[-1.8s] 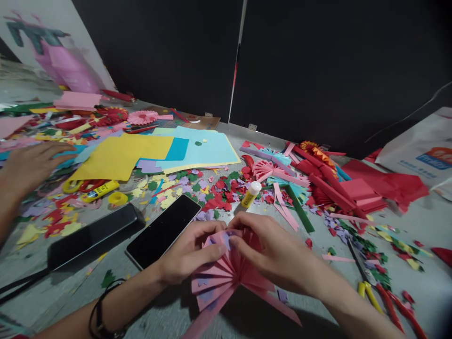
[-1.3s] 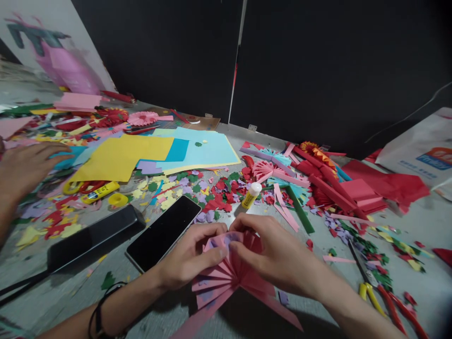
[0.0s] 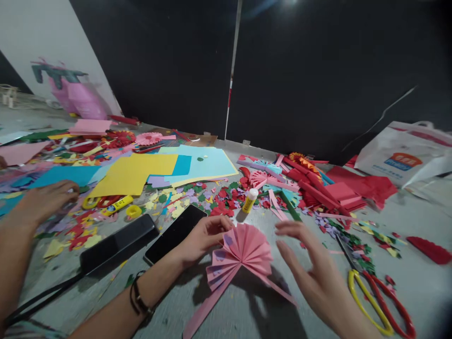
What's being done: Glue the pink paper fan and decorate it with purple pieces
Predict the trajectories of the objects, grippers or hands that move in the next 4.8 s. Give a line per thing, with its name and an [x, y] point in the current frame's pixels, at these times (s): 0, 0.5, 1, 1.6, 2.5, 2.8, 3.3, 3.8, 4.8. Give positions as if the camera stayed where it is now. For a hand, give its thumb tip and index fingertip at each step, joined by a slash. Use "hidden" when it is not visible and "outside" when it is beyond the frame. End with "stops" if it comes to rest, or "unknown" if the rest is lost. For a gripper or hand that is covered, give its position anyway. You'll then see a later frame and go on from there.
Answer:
yellow glue stick: [250, 202] [250, 202] [248, 199] [251, 197] [235, 212] stops
left hand: [236, 238]/[228, 238] [223, 223]/[232, 226] unknown

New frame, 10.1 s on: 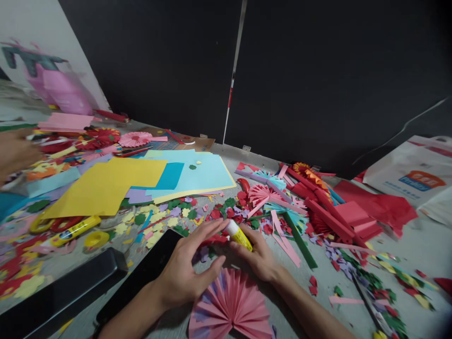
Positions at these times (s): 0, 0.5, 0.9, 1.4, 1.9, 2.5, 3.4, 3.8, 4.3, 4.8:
pink pleated paper fan: [231, 308] [231, 308] [231, 308] [231, 308] [231, 308] [231, 330] [237, 334] [242, 333] [247, 334] [243, 336]
yellow glue stick: [239, 235] [250, 225] [250, 225] [253, 229] stops
small purple paper flower: hidden [238, 230] [232, 245] [228, 243] [235, 244] [238, 260] [238, 268] [235, 278] [237, 276] hidden
left hand: [219, 256]/[226, 222] [225, 276]/[233, 236] [206, 247]/[220, 221] [205, 244]/[217, 220] [212, 249]/[225, 226] [222, 265]/[232, 237] [223, 273]/[234, 240] [229, 271]/[239, 246] [232, 272]/[245, 254] [234, 269]/[237, 254]
right hand: [230, 244]/[229, 241] [243, 227]/[240, 231] [243, 228]/[242, 225] [243, 234]/[242, 224] [263, 253]/[265, 246] [237, 285]/[241, 286] [237, 283]/[242, 285] [241, 280]/[231, 291] [244, 274]/[240, 292] [242, 286]/[245, 298]

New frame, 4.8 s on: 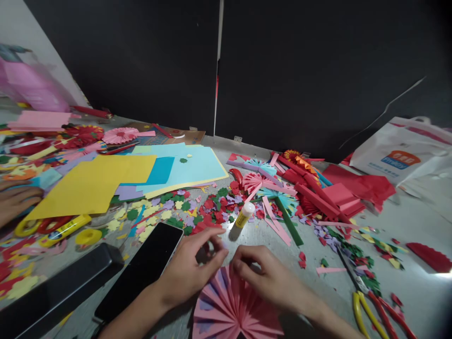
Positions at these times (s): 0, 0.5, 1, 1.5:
pink pleated paper fan: [237, 310] [240, 321] [239, 321] [232, 331]
small purple paper flower: hidden [220, 248] [219, 246] [250, 300]
left hand: [226, 253]/[229, 239] [230, 311]/[220, 311] [230, 317]/[218, 309] [233, 312]/[220, 299]
right hand: [235, 267]/[237, 278] [234, 263]/[231, 264] [226, 251]/[224, 254] [253, 284]/[251, 292]

